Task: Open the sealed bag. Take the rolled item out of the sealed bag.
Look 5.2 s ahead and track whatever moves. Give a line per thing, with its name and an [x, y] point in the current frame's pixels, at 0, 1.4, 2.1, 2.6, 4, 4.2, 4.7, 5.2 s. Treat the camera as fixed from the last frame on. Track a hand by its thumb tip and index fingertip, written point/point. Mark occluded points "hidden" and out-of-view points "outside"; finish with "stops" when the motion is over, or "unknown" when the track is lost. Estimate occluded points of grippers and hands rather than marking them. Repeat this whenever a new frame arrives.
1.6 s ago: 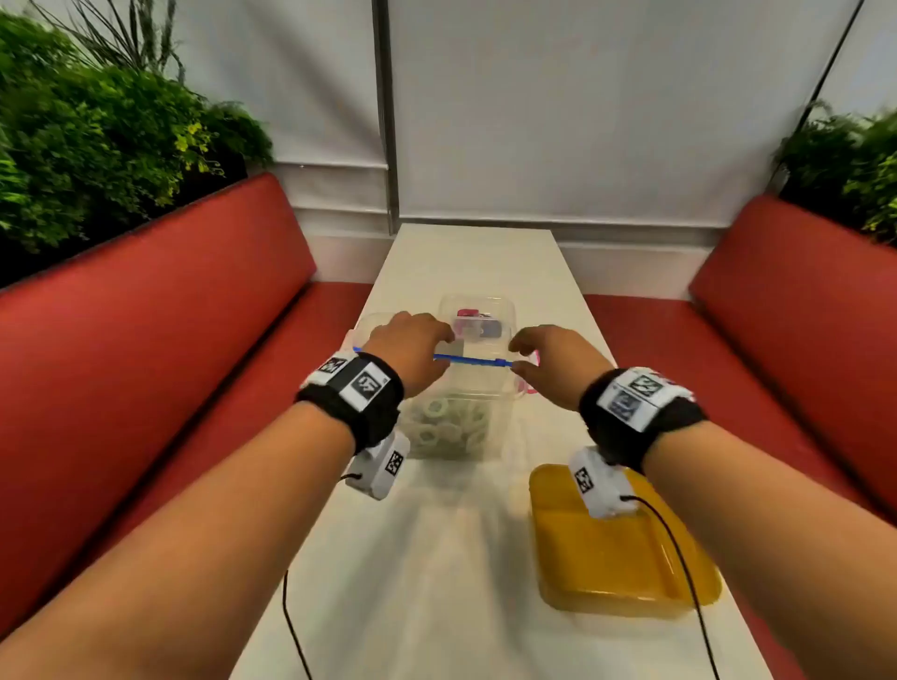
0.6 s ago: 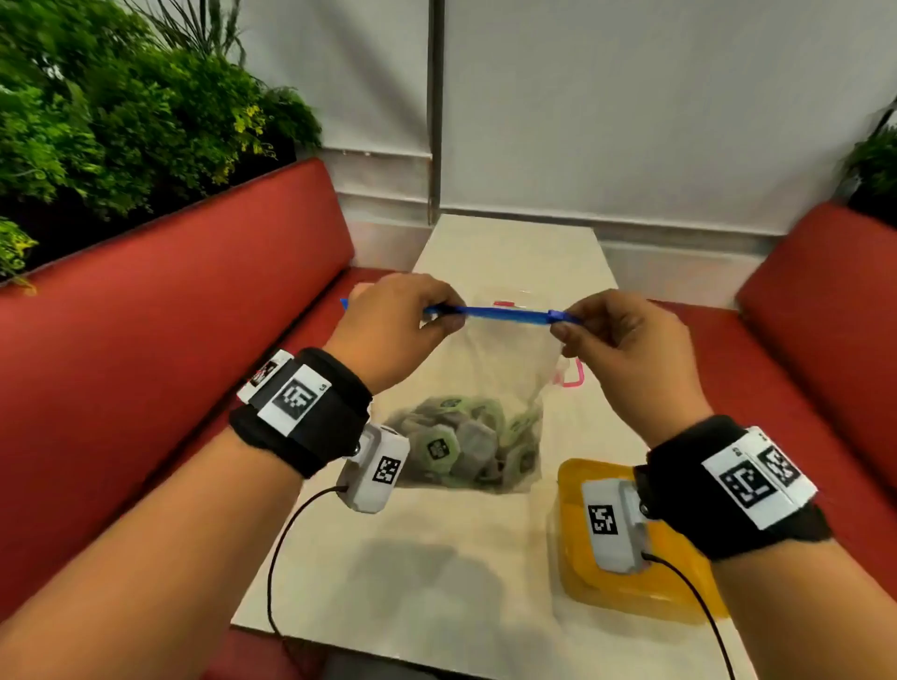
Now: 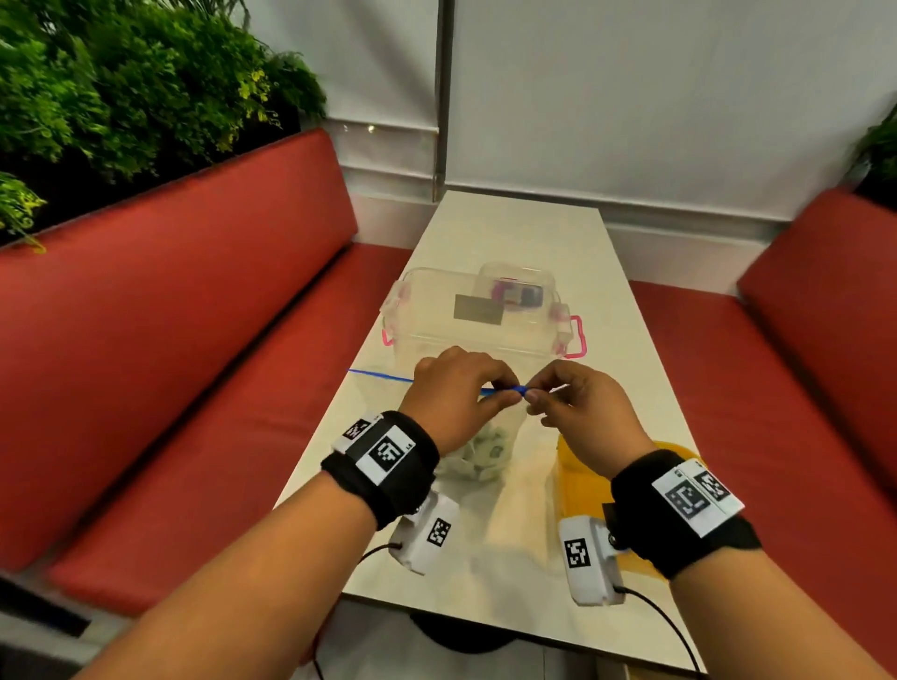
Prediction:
clear zip bag with blue seal: [476, 437] [447, 433] [444, 444] [431, 446] [471, 433] stops
left hand: [519, 389]/[517, 387] [423, 378]/[442, 371] [421, 432]/[457, 395] [425, 429]/[447, 391] [535, 350]/[524, 318] [615, 356]/[601, 339] [606, 372]/[608, 377] [593, 380]/[591, 386]
right hand: [529, 391]/[530, 398] [502, 406]/[492, 400] [442, 450]/[439, 414] [425, 447]/[433, 443] [547, 366]/[553, 356] [590, 366]/[588, 361] [638, 404]/[628, 390] [630, 428]/[627, 427]

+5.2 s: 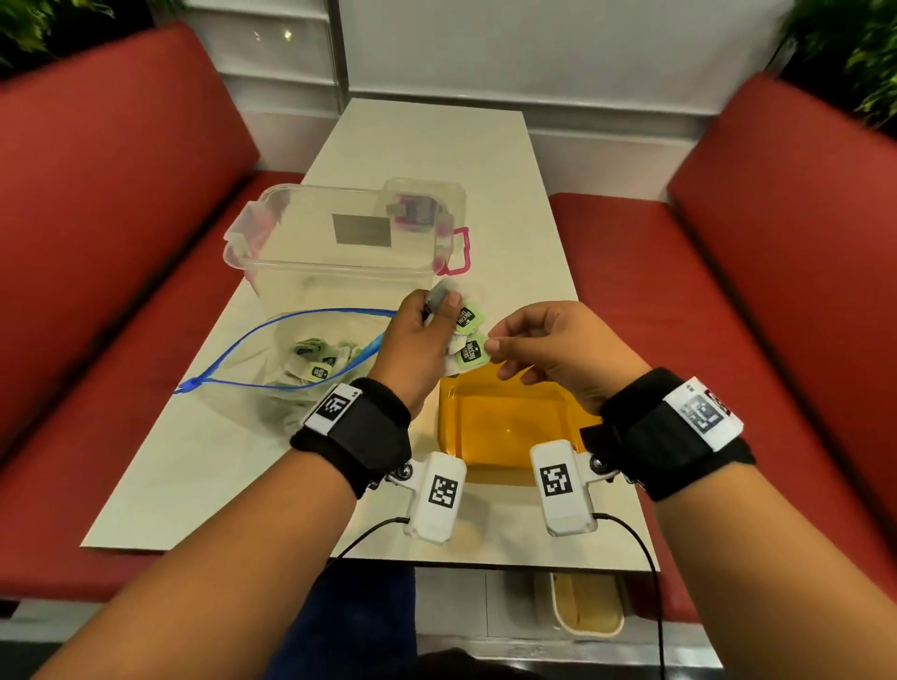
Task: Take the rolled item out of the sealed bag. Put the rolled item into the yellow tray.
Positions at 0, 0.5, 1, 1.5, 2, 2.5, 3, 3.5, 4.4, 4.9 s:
rolled tea bag with green tag: [469, 352] [474, 365] [460, 383] [463, 373] [461, 374] [459, 375] hidden hidden hidden hidden
rolled tea bag with green tag: hidden [417, 346] [418, 379] [432, 386] [453, 360] [482, 379] [459, 378] [456, 375] hidden hidden
rolled tea bag with green tag: hidden hidden hidden hidden hidden hidden hidden hidden [437, 357] [457, 333]
rolled tea bag with green tag: hidden [418, 374] [414, 409] [421, 420] [443, 396] [425, 424] [428, 430] [424, 420] [444, 392] [440, 398]
left hand: [454, 294]/[457, 301] [406, 319]/[411, 333] [410, 350]/[410, 371] [424, 359]/[425, 379] [441, 337]/[442, 351] [442, 379]/[423, 383] [447, 388]/[429, 393] [433, 362]/[421, 377] [430, 346]/[443, 349] [440, 348]/[459, 356]
right hand: [487, 343]/[488, 342] [494, 347]/[495, 345] [470, 361]/[467, 365] [471, 349]/[470, 349] [453, 356]/[466, 357] [487, 360]/[489, 354] [473, 360]/[468, 363] [453, 345]/[464, 345] [448, 369]/[440, 361] [476, 320]/[471, 324]

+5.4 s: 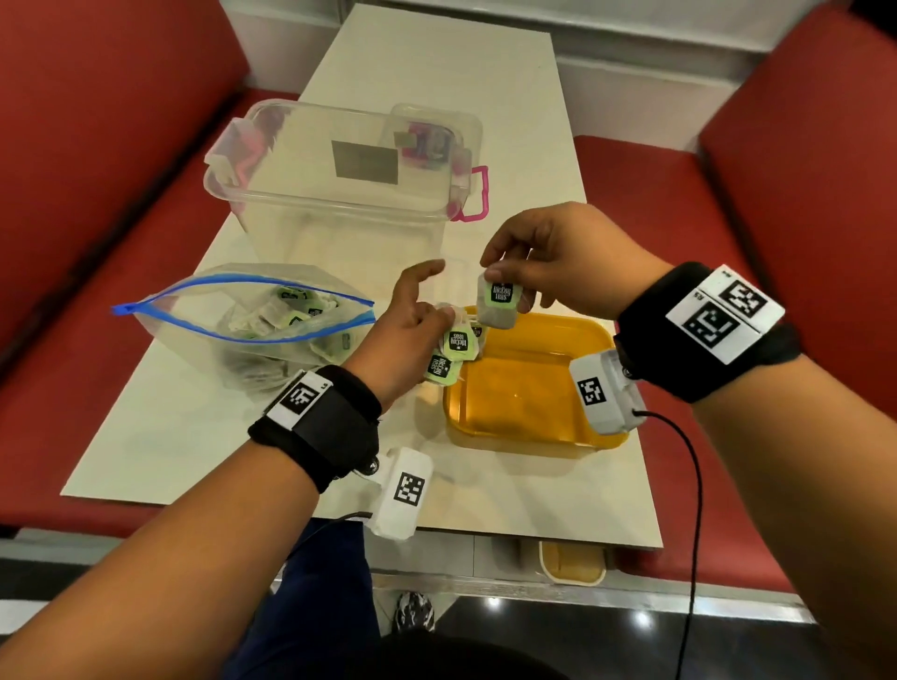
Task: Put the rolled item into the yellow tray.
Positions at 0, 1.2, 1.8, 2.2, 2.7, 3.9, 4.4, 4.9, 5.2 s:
rolled tea bag with green tag: [498, 300] [466, 343] [457, 351] [457, 351] [457, 351] hidden hidden hidden hidden
rolled tea bag with green tag: [460, 341] [426, 348] [437, 319] [472, 277] [457, 317] [467, 359] stops
rolled tea bag with green tag: hidden hidden hidden hidden hidden hidden [431, 297] [473, 314] [489, 326]
rolled tea bag with green tag: [442, 367] [406, 378] [417, 359] [424, 374] [429, 383] [416, 365] [427, 340] [440, 361] [439, 378]
left hand: [448, 304]/[452, 273] [401, 325]/[428, 326] [414, 309]/[433, 288] [435, 320]/[427, 286] [473, 336]/[469, 327] [416, 332]/[426, 295] [427, 281]/[418, 244] [457, 302]/[464, 308] [467, 333]/[472, 327]
right hand: [490, 268]/[487, 263] [479, 329]/[477, 324] [436, 322]/[468, 342] [478, 273]/[474, 267] [460, 297]/[461, 290] [431, 318]/[454, 326] [438, 314]/[443, 328] [476, 295]/[470, 295] [493, 293]/[470, 301]

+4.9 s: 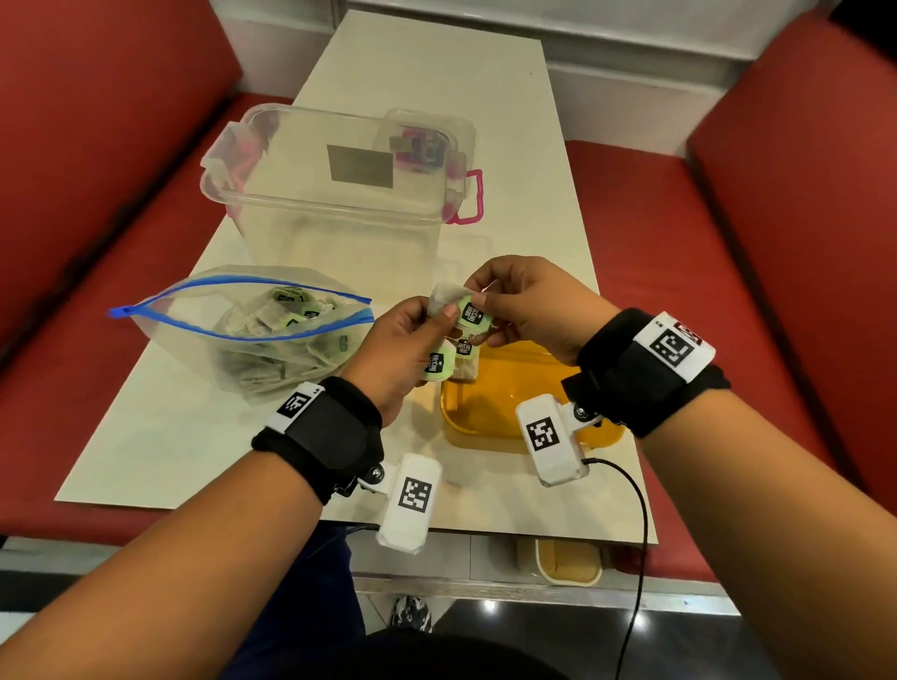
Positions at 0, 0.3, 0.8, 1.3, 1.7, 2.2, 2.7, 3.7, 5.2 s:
rolled tea bag with green tag: [469, 314] [486, 326] [466, 321] [478, 352] [460, 361] [448, 364] [448, 364] [448, 364] hidden
rolled tea bag with green tag: [437, 362] [436, 378] [441, 382] [428, 366] [430, 355] [439, 327] [475, 342] [459, 379] [459, 379]
left hand: [454, 303]/[460, 309] [463, 334]/[468, 328] [478, 339]/[478, 326] [423, 332]/[431, 324] [419, 346]/[415, 323] [436, 328]/[423, 300] [447, 359]/[436, 345] [404, 313]/[410, 309] [204, 360]/[222, 286]
right hand: [472, 296]/[466, 297] [489, 294]/[466, 302] [465, 299]/[467, 285] [489, 331]/[483, 330] [469, 337]/[464, 338] [447, 309]/[447, 306] [481, 323]/[479, 321] [413, 297]/[420, 303] [256, 344]/[260, 336]

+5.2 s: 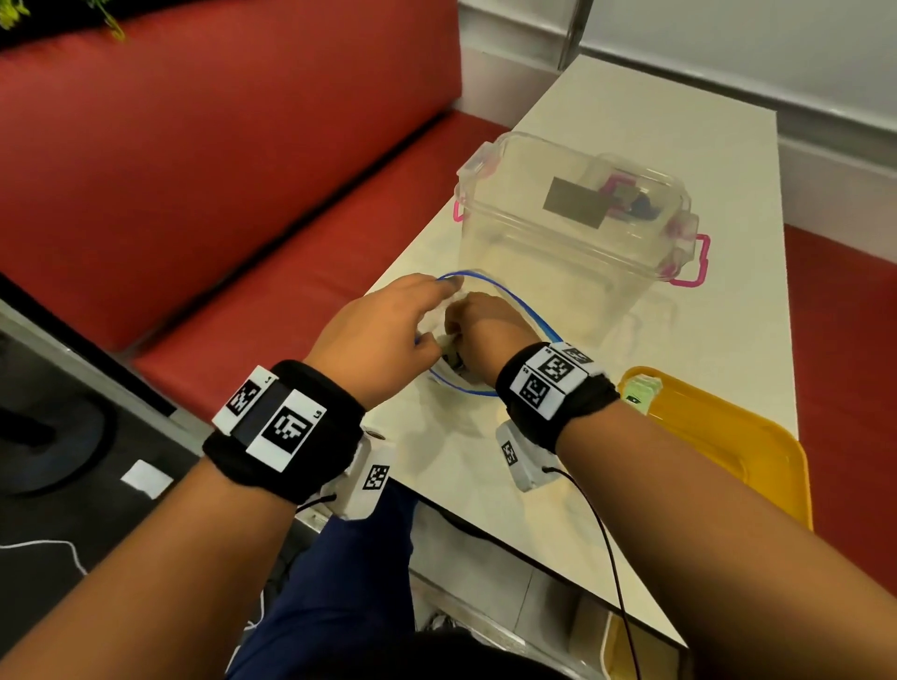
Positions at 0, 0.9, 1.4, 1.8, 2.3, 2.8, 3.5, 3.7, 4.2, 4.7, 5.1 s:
clear zip bag with blue seal: [469, 334] [504, 329] stops
rolled tea bag with green tag: hidden [646, 264] [685, 391] [683, 353] [676, 355] [705, 359] [701, 366] [695, 337] [700, 335] [688, 390] [639, 456]
left hand: [428, 339]/[462, 282] [568, 197]/[610, 242] [666, 295]/[705, 328] [660, 312]/[671, 316] [650, 316]/[669, 322] [634, 329]/[638, 331] [667, 380]/[660, 384] [667, 356]/[651, 367] [675, 365]/[666, 364] [654, 388]/[647, 384] [615, 369]/[628, 372]
right hand: [452, 337]/[454, 331] [639, 288]/[643, 264] [639, 338]/[654, 328] [732, 360]/[706, 316] [663, 355]/[674, 355] [706, 363]/[685, 348] [699, 334]/[706, 339] [697, 346]/[697, 350] [700, 362]/[704, 360] [695, 374]/[696, 371] [655, 440]/[650, 440]

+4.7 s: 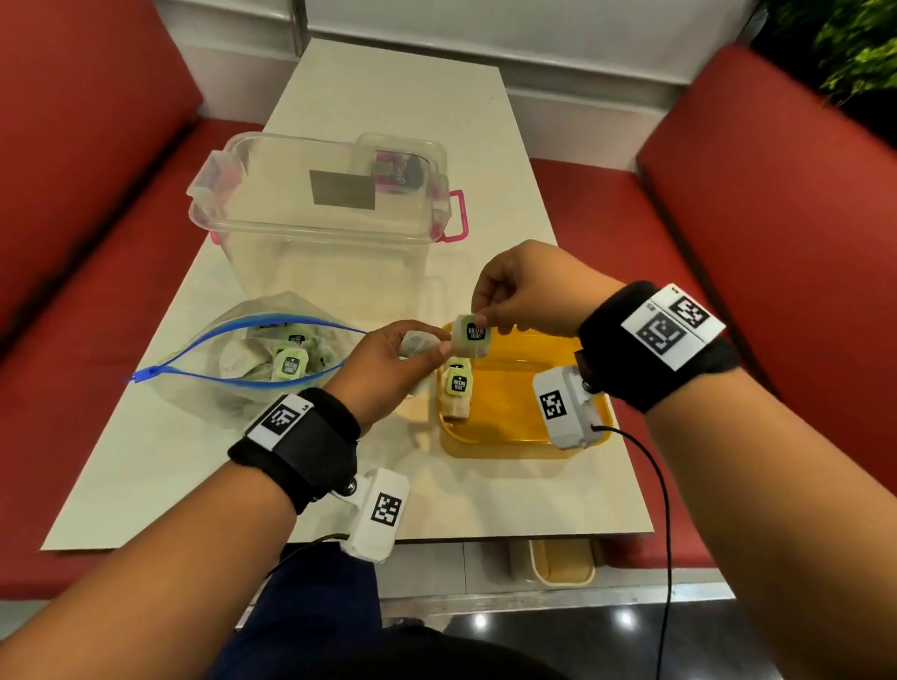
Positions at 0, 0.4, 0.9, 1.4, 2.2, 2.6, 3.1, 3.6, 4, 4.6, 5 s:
rolled tea bag with green tag: [469, 335] [465, 405] [460, 402] [460, 402] [460, 402] [460, 402] hidden hidden hidden hidden hidden
rolled tea bag with green tag: hidden [407, 376] [417, 374] [439, 344] [462, 334] [472, 361] [465, 412] [465, 416] [465, 416] [465, 416] hidden
rolled tea bag with green tag: hidden hidden hidden [413, 319] [429, 354] [433, 368] [422, 370] [426, 363] [443, 335] [467, 360] [463, 416]
left hand: [453, 342]/[450, 340] [420, 338]/[434, 335] [423, 348]/[433, 344] [429, 323]/[431, 327] [471, 356]/[471, 335] [434, 351]/[433, 343] [402, 367]/[422, 348] [414, 360]/[422, 336] [435, 346]/[440, 350] [440, 362]/[434, 350] [433, 368]/[425, 359]
right hand: [477, 317]/[478, 314] [479, 383]/[476, 385] [466, 371]/[472, 371] [445, 341]/[455, 342] [450, 315]/[456, 310] [476, 344]/[476, 342] [472, 389]/[473, 390] [436, 329]/[447, 353] [449, 320]/[446, 316] [466, 353]/[471, 351] [462, 419]/[462, 409]

